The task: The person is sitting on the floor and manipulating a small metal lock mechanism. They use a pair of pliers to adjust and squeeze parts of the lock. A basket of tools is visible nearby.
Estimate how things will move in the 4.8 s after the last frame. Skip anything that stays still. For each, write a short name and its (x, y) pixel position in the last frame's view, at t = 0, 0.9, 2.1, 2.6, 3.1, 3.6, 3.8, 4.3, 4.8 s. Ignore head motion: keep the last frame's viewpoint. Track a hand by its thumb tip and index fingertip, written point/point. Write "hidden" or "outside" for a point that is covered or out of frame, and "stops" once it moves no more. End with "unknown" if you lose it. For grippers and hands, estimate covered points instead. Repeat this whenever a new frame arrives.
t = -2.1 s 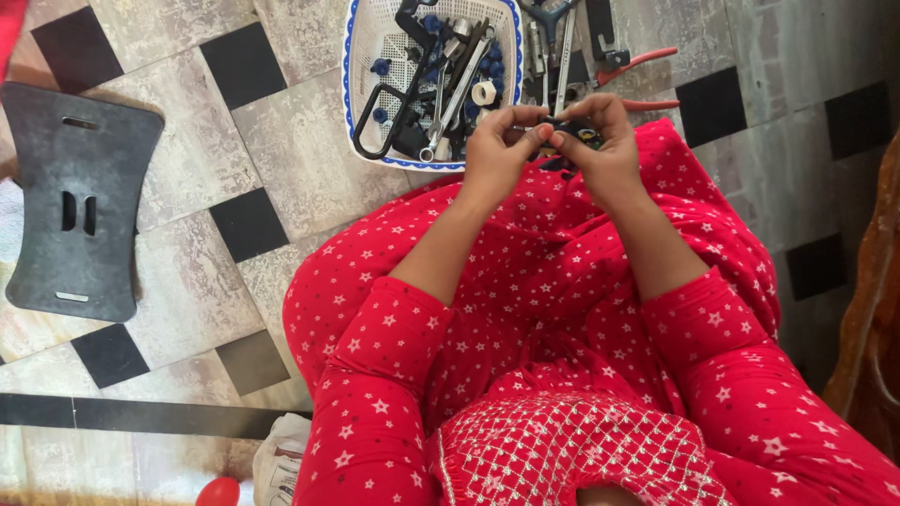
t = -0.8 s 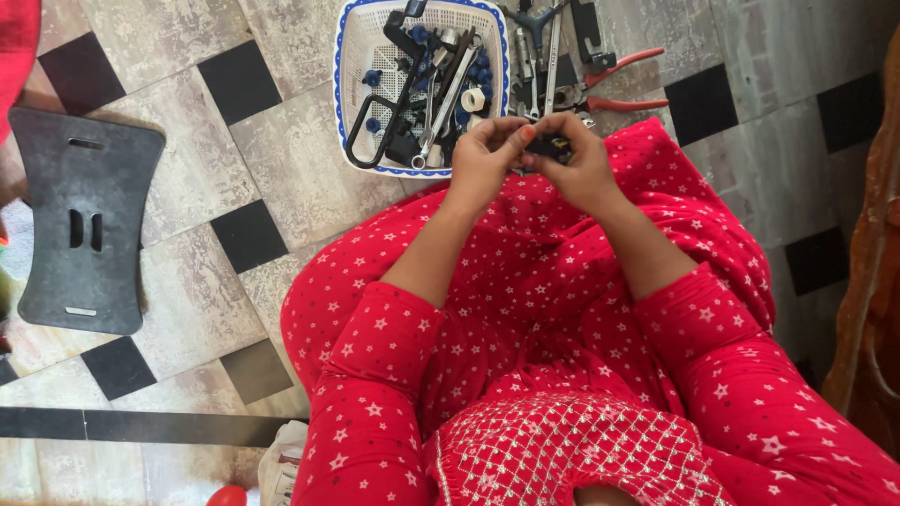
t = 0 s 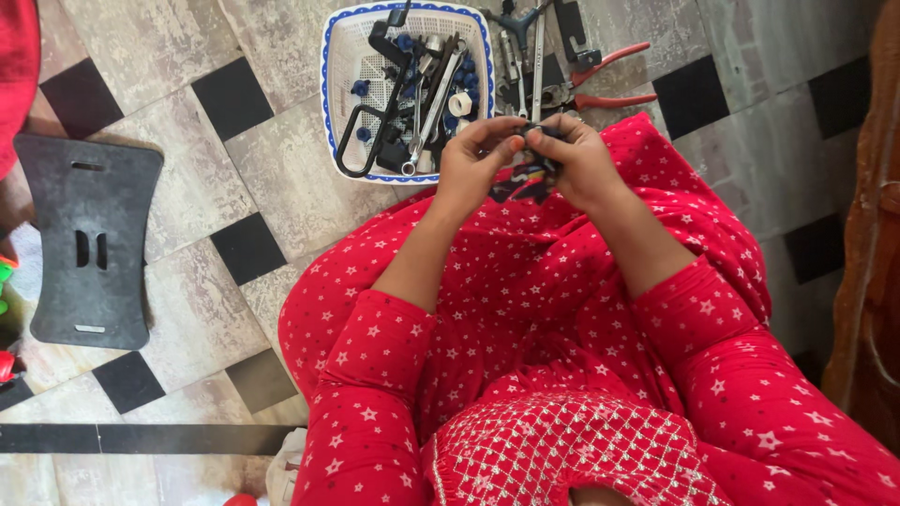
dark patterned cloth: (530, 171) (528, 156) stops
small silver metal part: (523, 131) (510, 138) stops
left hand: (517, 142)/(519, 123) (502, 139)/(506, 126) stops
right hand: (537, 132)/(540, 132) (512, 151)/(517, 139) stops

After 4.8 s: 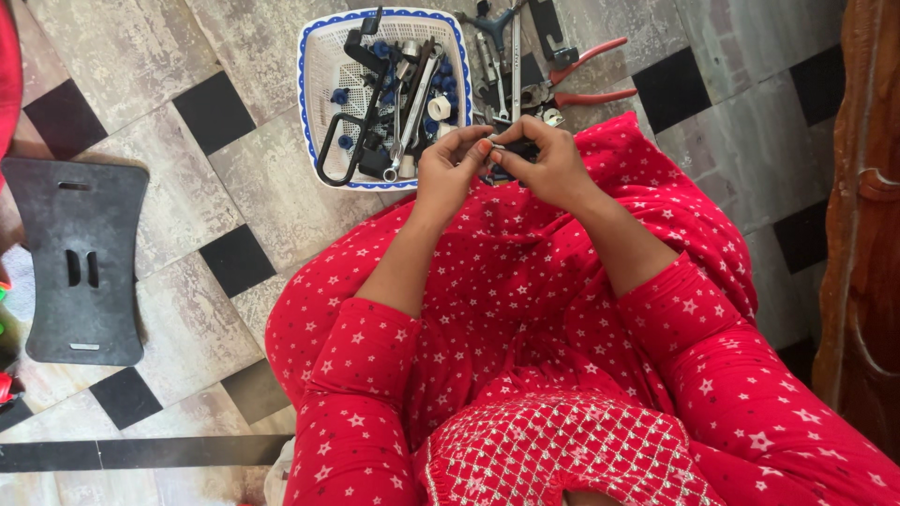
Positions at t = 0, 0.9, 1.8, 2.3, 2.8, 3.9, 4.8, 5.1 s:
dark patterned cloth: (513, 157) (515, 155) (515, 160) (510, 174) (518, 158) (522, 169) (514, 168) (516, 209)
small silver metal part: (496, 143) (497, 142) (497, 141) (499, 141) (499, 147) (504, 152) (497, 154) (518, 158)
left hand: (486, 141)/(490, 129) (487, 141)/(490, 130) (488, 140)/(491, 127) (489, 146)/(490, 131) (492, 148)/(495, 135) (496, 155)/(497, 142) (488, 153)/(492, 143) (506, 170)/(514, 153)
right hand: (495, 155)/(501, 143) (498, 154)/(501, 141) (497, 155)/(505, 144) (502, 151)/(504, 145) (505, 159)/(513, 148) (510, 164)/(522, 153) (504, 167)/(509, 151) (523, 165)/(524, 163)

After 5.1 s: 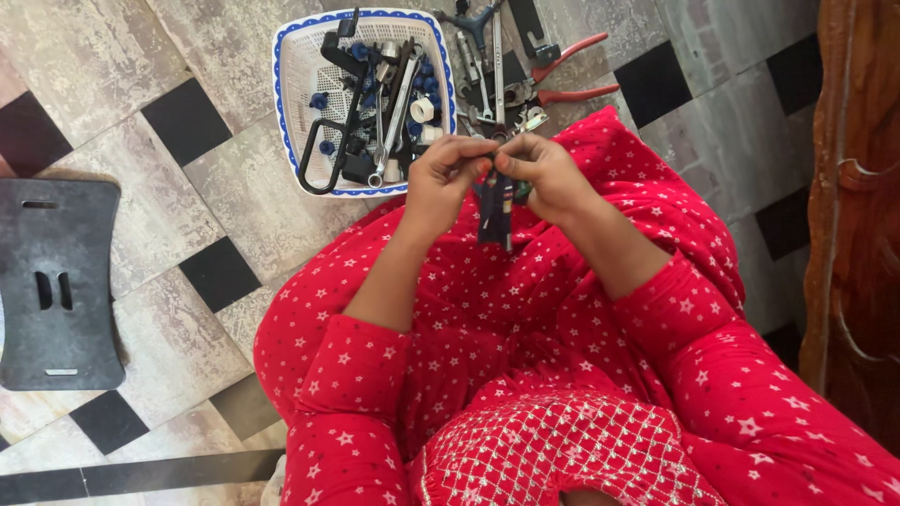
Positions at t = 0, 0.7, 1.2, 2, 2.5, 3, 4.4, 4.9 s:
dark patterned cloth: (496, 204) (485, 178) (444, 145) (444, 164) (450, 167) (451, 136) (483, 169) (490, 145)
brass lock latch mechanism: (530, 122) (530, 122) (530, 122) (530, 122) (515, 130) (502, 104) (453, 137) (454, 140)
left hand: (484, 165)/(492, 147) (425, 126)/(387, 90) (439, 140)/(441, 124) (435, 131)/(425, 115) (447, 136)/(445, 110) (450, 125)/(447, 113) (439, 125)/(459, 118) (435, 125)/(459, 128)
right hand: (503, 158)/(503, 155) (480, 163)/(477, 144) (493, 165)/(480, 161) (558, 84)/(559, 81) (538, 118)/(534, 118) (542, 94)/(536, 85) (476, 139)/(466, 109) (487, 146)/(486, 135)

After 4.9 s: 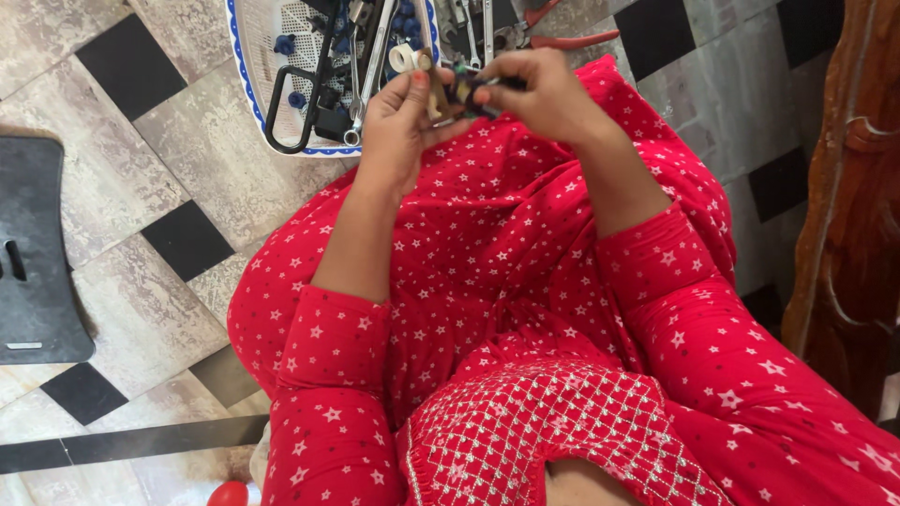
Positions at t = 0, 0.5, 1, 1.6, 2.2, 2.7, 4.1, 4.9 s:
dark patterned cloth: (481, 96) (496, 66) (527, 96) (515, 115) (515, 135) (508, 126) (498, 121) (496, 124)
brass lock latch mechanism: (435, 90) (429, 82) (446, 87) (475, 102) (472, 106) (458, 96) stops
left hand: (419, 71)/(446, 76) (443, 99)/(453, 80) (423, 107)/(438, 76) (448, 114)/(464, 100) (458, 112)/(460, 101) (435, 87)/(446, 92) stops
right hand: (478, 97)/(477, 84) (493, 52)/(496, 17) (526, 21)/(523, 63) (485, 91)/(474, 81) (490, 100)/(495, 113) (483, 104)/(483, 100) (467, 99)/(471, 85) (466, 104)/(474, 94)

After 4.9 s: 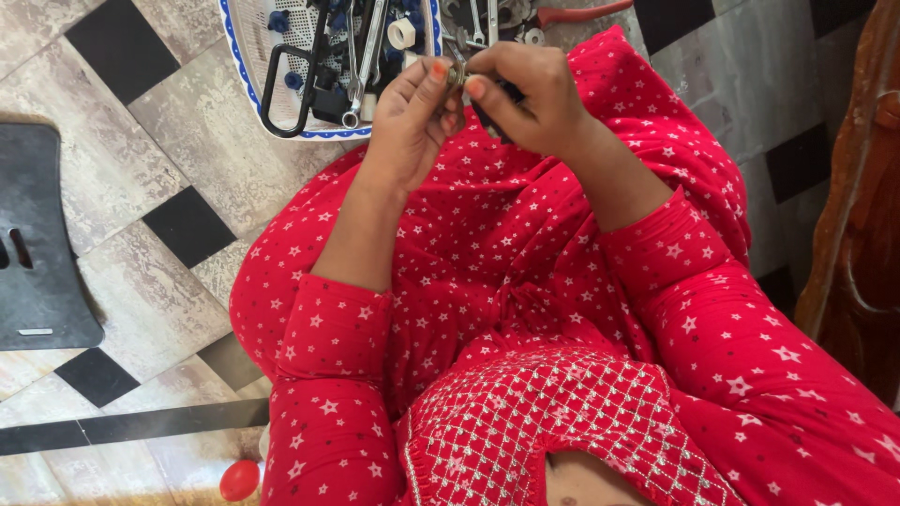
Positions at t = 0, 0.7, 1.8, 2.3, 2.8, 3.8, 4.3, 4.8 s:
dark patterned cloth: (499, 107) (504, 106) (513, 91) (511, 89) (507, 92) (499, 107) stops
right hand: (467, 85)/(476, 74) (469, 82)/(478, 72) (469, 92)/(488, 48) (472, 80)/(485, 44) (466, 97)/(479, 50) (466, 87)/(477, 68) (468, 84)/(472, 71) (469, 89)/(476, 57)

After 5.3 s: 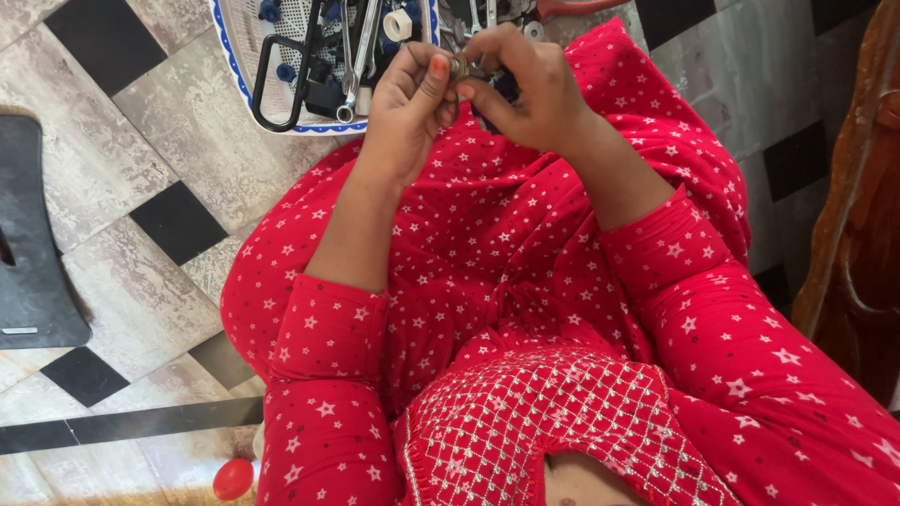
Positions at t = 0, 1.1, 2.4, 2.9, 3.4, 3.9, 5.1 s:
dark patterned cloth: (499, 93) (493, 91) (482, 110) (482, 105) (490, 95) (487, 99) (495, 93)

